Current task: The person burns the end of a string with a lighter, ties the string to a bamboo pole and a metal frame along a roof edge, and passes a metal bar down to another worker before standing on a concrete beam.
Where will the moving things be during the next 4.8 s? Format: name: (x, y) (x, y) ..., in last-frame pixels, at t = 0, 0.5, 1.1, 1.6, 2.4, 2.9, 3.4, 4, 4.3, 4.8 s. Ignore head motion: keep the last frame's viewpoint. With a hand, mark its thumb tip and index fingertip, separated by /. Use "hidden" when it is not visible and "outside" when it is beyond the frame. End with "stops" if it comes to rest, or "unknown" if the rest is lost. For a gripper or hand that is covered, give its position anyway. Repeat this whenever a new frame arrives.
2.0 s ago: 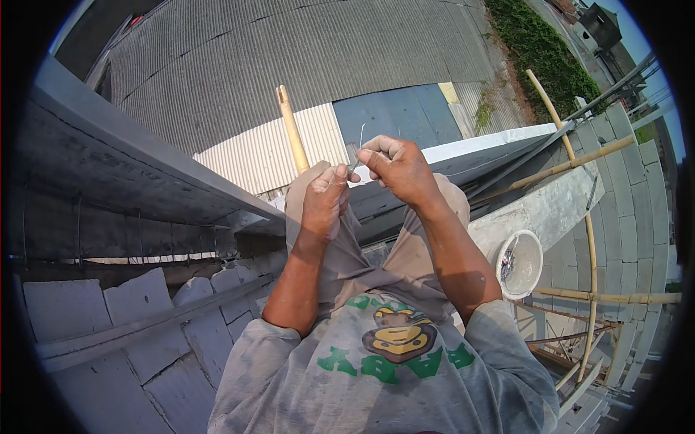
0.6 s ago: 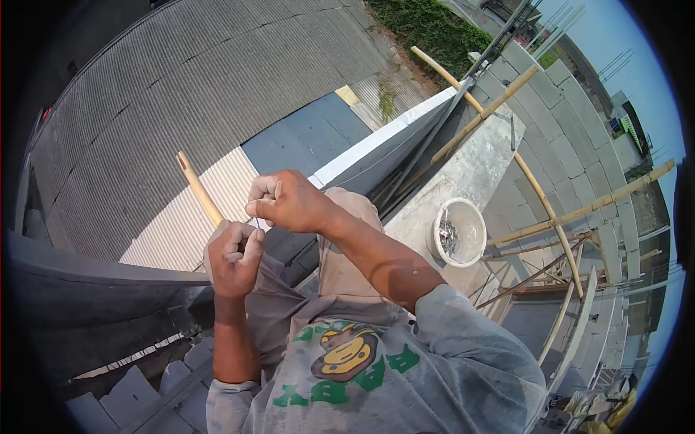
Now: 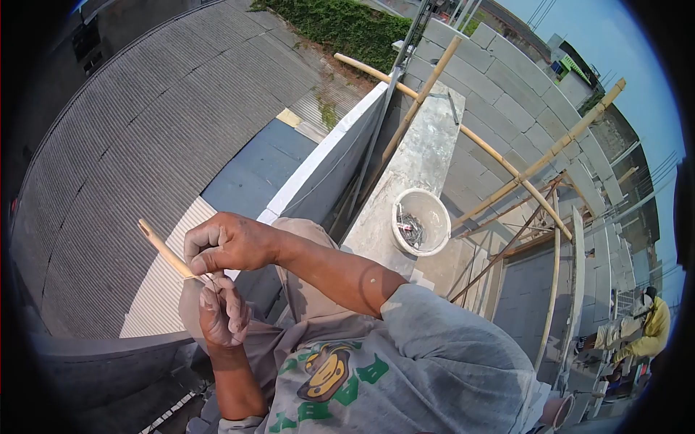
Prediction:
thin white string: (208, 277) (209, 275) (196, 232) (191, 241) (191, 238) (164, 241) (121, 232) (135, 185) (153, 237) (216, 221)
left hand: (202, 284)/(224, 286) (215, 288)/(226, 299) (196, 249)/(207, 237) (195, 247)/(204, 245) (190, 249)/(194, 249) (152, 247)/(149, 241) (122, 244)/(118, 236) (155, 297)/(153, 291) (188, 376)/(190, 373) (148, 350)/(142, 346)
right hand: (194, 272)/(200, 270) (196, 263)/(205, 265) (197, 218)/(205, 226) (199, 237)/(205, 242) (176, 228)/(180, 224) (162, 229)/(168, 229) (116, 231)/(122, 230) (92, 202)/(97, 201) (108, 280)/(111, 279) (138, 329)/(138, 327)

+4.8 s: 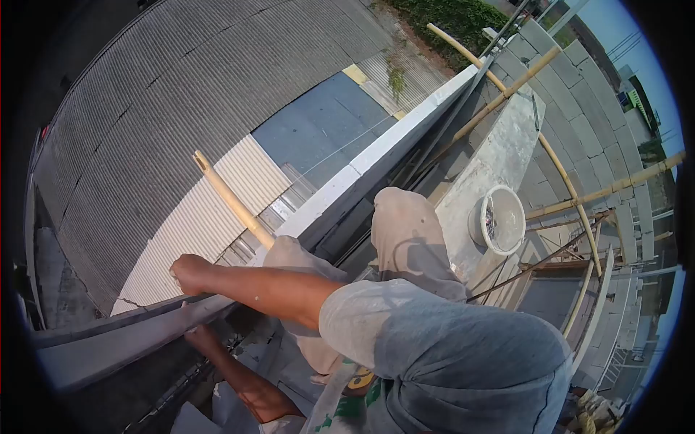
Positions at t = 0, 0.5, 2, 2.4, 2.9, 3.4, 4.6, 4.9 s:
thin white string: (309, 170) (305, 169) (333, 55) (366, 137) (398, 191) (393, 169) (329, 152) (333, 162)
left hand: (192, 308)/(184, 301) (179, 287)/(179, 280) (186, 245)/(191, 248) (199, 250)/(203, 254) (213, 262)/(216, 265) (206, 256)/(210, 259) (185, 312)/(182, 309) (201, 313)/(203, 312)
right hand: (184, 284)/(185, 281) (177, 280)/(181, 279) (381, 21)/(388, 16) (484, 79)/(492, 82) (453, 184)/(460, 186) (442, 149)/(445, 151) (379, 157)/(380, 140) (396, 180)/(398, 169)

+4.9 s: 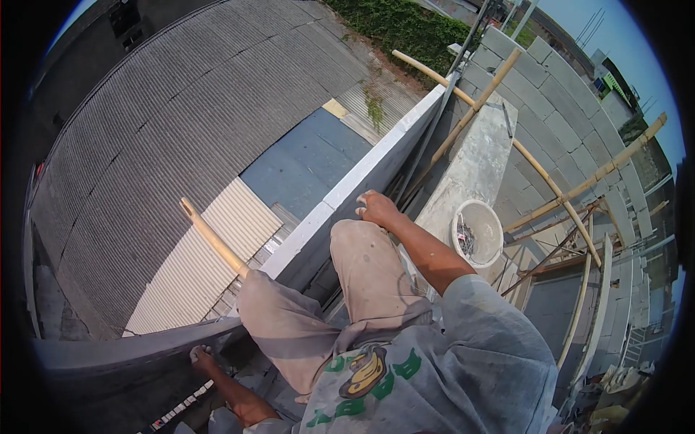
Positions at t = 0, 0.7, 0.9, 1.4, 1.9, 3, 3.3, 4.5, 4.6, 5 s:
thin white string: (304, 201) hidden hidden hidden hidden hidden (283, 253) (240, 295) (235, 296) (224, 342)
left hand: (194, 346)/(197, 344) (205, 345)/(207, 345) (203, 341)/(206, 341) (209, 344)/(212, 343) (208, 346)/(210, 348) (214, 347)/(211, 353) (214, 351)/(211, 356) (225, 356)/(224, 359) stops
right hand: (358, 212)/(360, 201) (369, 219)/(373, 218) (369, 220)/(373, 220) (368, 221)/(372, 222) (368, 221)/(371, 222) (368, 227)/(372, 227) (369, 223)/(372, 218) (259, 245)/(258, 238) (242, 262)/(242, 255) (222, 319)/(222, 320)

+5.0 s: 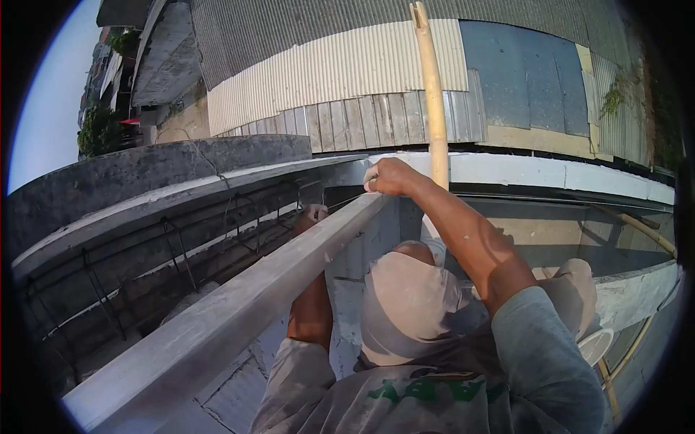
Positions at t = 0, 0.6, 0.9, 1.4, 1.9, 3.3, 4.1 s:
thin white string: (345, 202) (343, 188) (360, 165) (361, 161) (355, 148) (361, 147) (371, 144)
left hand: (325, 212)/(322, 210) (324, 191)/(322, 192) (349, 173)/(349, 174) (357, 162)/(356, 158) (341, 153)/(341, 150) (345, 146)/(343, 146) (340, 147)/(339, 145)
right hand: (371, 188)/(369, 185) (367, 181)/(370, 183) (374, 165)/(374, 164) (374, 164)/(369, 160) (376, 150)/(374, 142) (346, 103)/(350, 104) (394, 156)/(396, 154)

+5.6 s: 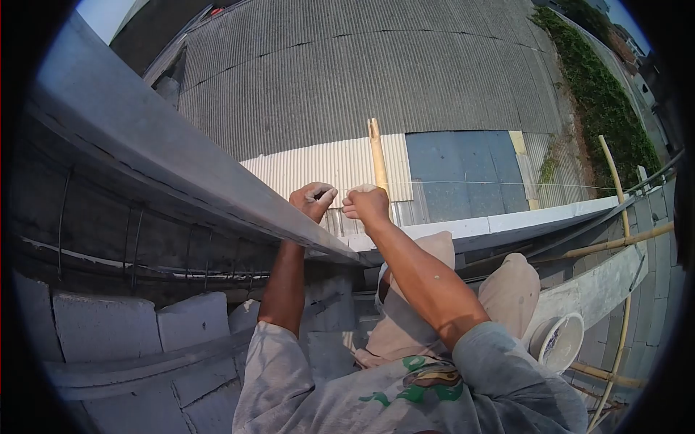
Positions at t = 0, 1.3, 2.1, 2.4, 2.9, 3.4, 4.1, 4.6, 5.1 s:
left hand: (333, 192)/(331, 193) (335, 198)/(338, 202) (335, 198)/(338, 198) (335, 199)/(339, 198) (333, 197)/(336, 196) (327, 194)/(327, 194) (322, 202)/(322, 203) (321, 212)/(318, 211) (323, 207)/(317, 211)
right hand: (350, 192)/(348, 194) (347, 197)/(345, 195) (339, 199)/(341, 200) (341, 201)/(342, 201) (341, 203)/(338, 205) (328, 206)/(328, 209) (316, 214)/(315, 216) (316, 222)/(320, 224) (320, 226)/(325, 226)

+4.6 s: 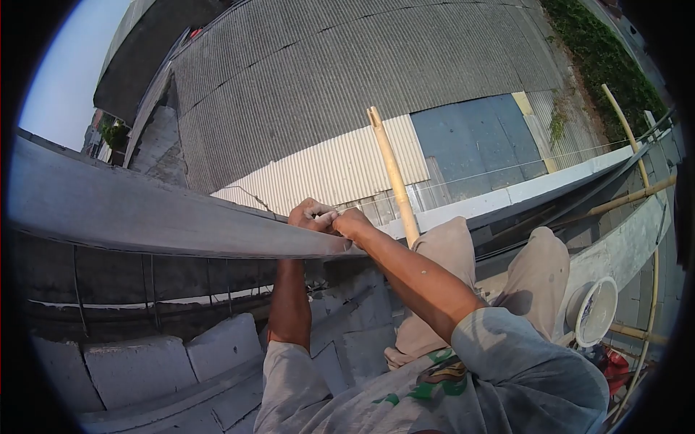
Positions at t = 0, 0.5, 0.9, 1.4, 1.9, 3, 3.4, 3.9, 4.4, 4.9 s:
left hand: (333, 216)/(329, 216) (334, 211)/(329, 216) (334, 207)/(330, 210) (333, 198)/(328, 200) (334, 196)/(331, 200) (342, 214)/(338, 211) (342, 216)/(337, 212) (343, 211)/(340, 207) (342, 212)/(337, 209) (341, 205)/(341, 208)
right hand: (330, 227)/(335, 228) (334, 230)/(340, 228) (333, 235)/(337, 235) (344, 221)/(347, 220) (350, 203)/(351, 205) (354, 207)/(352, 202) (352, 206)/(352, 203) (352, 203)/(357, 199) (348, 193)/(349, 189) (346, 208)/(348, 207)

